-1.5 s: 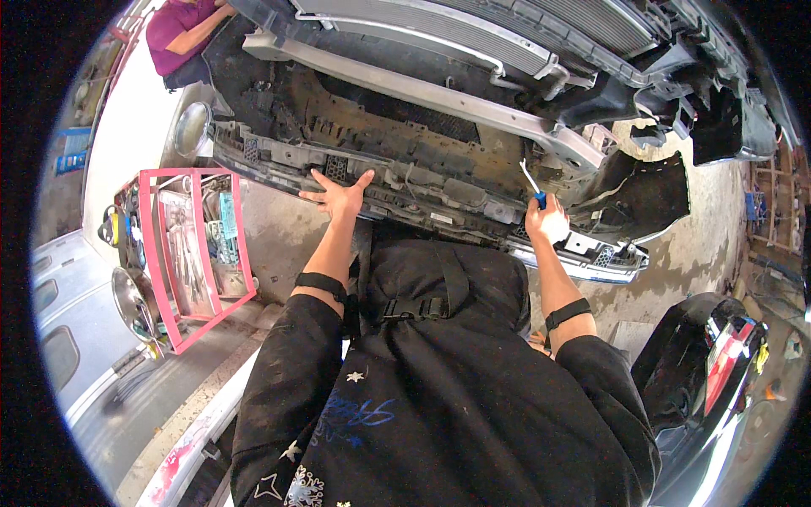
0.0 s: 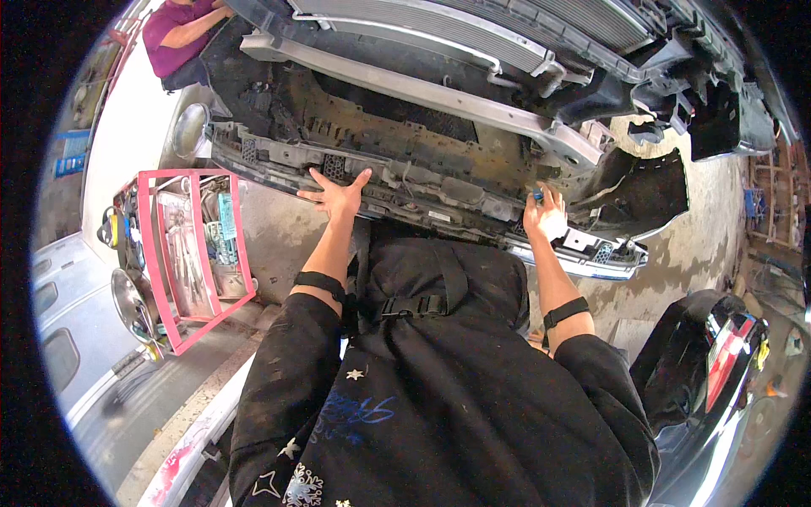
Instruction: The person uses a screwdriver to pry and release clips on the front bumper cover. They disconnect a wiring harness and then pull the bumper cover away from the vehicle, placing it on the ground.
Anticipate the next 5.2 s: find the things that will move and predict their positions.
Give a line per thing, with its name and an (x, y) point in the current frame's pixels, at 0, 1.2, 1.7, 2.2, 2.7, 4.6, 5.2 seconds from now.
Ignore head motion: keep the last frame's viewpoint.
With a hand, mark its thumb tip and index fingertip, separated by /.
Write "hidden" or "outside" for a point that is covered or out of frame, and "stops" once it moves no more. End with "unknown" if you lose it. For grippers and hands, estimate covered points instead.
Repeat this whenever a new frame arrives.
blue-handled screwdriver: (537, 194) (539, 240) (528, 266) (531, 289) (543, 277) (611, 306) (605, 303)
right hand: (533, 194)/(540, 182) (529, 245)/(538, 243) (530, 283)/(530, 273) (538, 300)/(529, 283) (543, 288)/(549, 273) (615, 290)/(609, 282) (606, 285)/(598, 281)

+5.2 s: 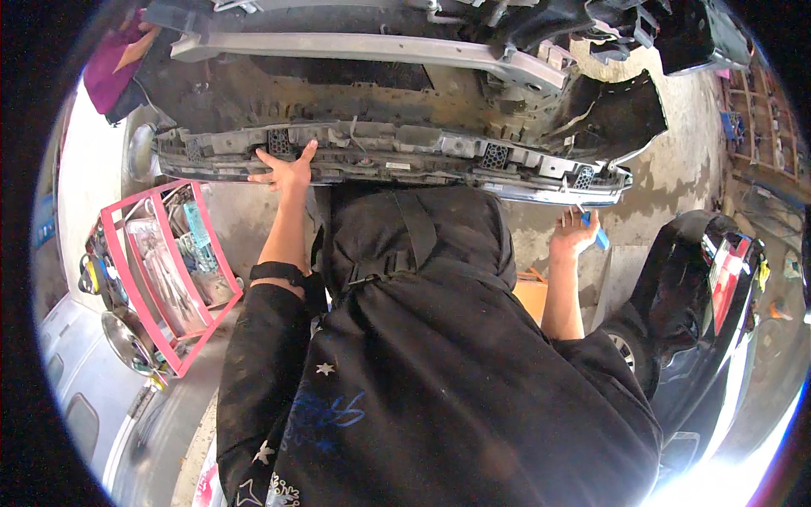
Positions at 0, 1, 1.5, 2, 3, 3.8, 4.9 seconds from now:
blue-handled screwdriver: (596, 229) (411, 164) (416, 158) (645, 16) hidden hidden hidden
black front bumper cover: hidden (372, 151) (366, 149) (371, 146) (331, 148) (371, 146) (379, 143)
right hand: (593, 211)/(584, 208) (414, 178)/(424, 166) (420, 166)/(432, 159) (642, 47)/(629, 42) unknown

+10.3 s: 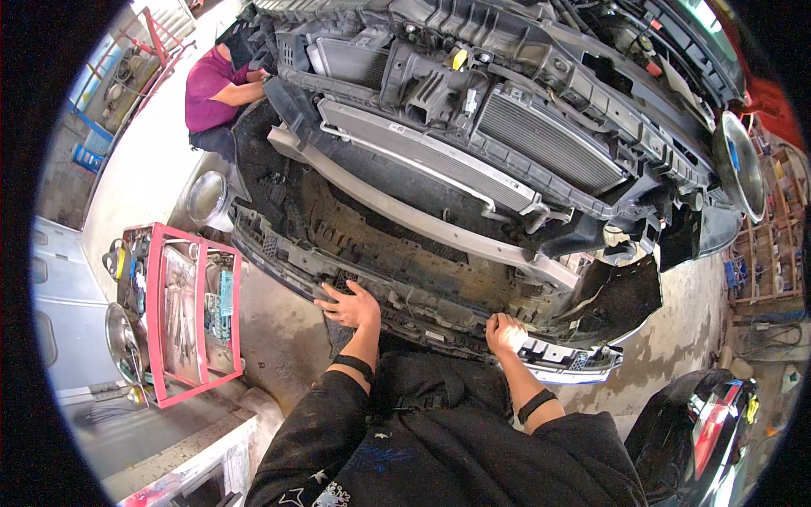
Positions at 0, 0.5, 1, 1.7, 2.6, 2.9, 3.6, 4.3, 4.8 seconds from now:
right hand: (495, 315)/(497, 320) (488, 307)/(493, 310) (472, 125)/(471, 126) (471, 115)/(465, 118) (467, 116)/(457, 121) stops

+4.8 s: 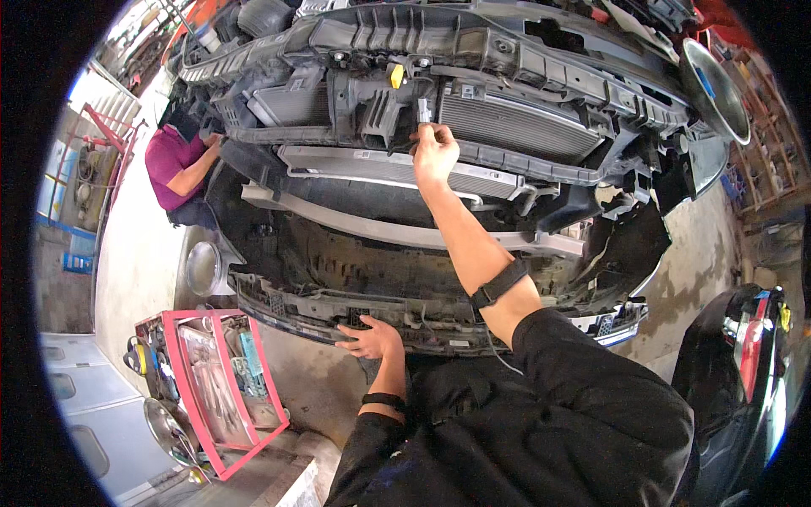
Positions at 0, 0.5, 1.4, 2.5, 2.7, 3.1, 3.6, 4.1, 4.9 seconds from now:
black front bumper cover: (435, 326) (427, 326) (444, 304) stops
left hand: (360, 316)/(338, 326) (347, 312)/(331, 311) (418, 102)/(402, 111) stops
right hand: (423, 124)/(420, 130) (413, 124)/(411, 125) (416, 130)/(412, 133) (428, 165)/(431, 163) (429, 145)/(433, 145) (420, 144)/(418, 139) (412, 136)/(411, 131) stops

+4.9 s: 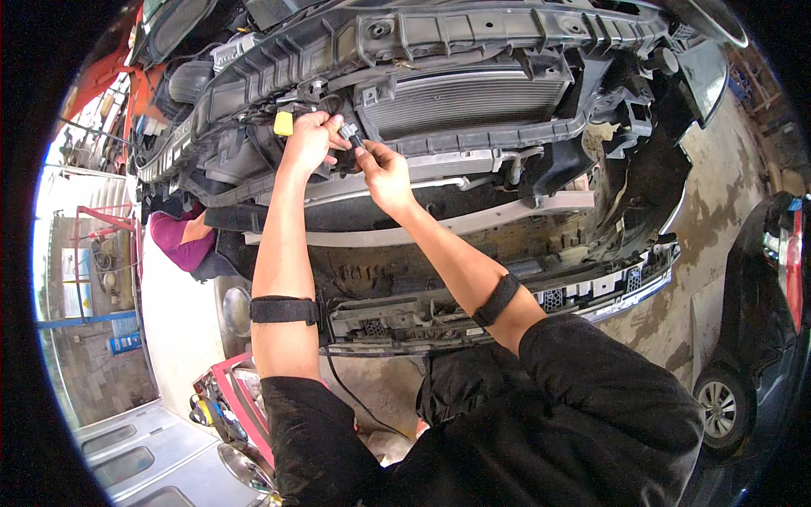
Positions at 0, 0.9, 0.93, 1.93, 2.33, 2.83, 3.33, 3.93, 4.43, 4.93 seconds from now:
black front bumper cover: (428, 318) (428, 318) (428, 318) (428, 318) (428, 318) (428, 318) (428, 318) (428, 318) (428, 318) (477, 310)
left hand: (341, 113)/(340, 129) (343, 118)/(342, 130) (343, 118)/(341, 130) (342, 121)/(339, 133) (340, 121)/(339, 134) (340, 119)/(339, 132) (339, 120)/(338, 133) (339, 119)/(335, 131) (342, 117)/(339, 130) (391, 256)/(378, 243)
right hand: (358, 151)/(353, 150) (355, 145)/(354, 151) (355, 144)/(354, 151) (353, 152)/(354, 154) (352, 148)/(349, 149) (349, 146)/(348, 146) (349, 148)/(347, 158) (345, 143)/(347, 156) (370, 193)/(380, 186) (514, 283)/(523, 284)

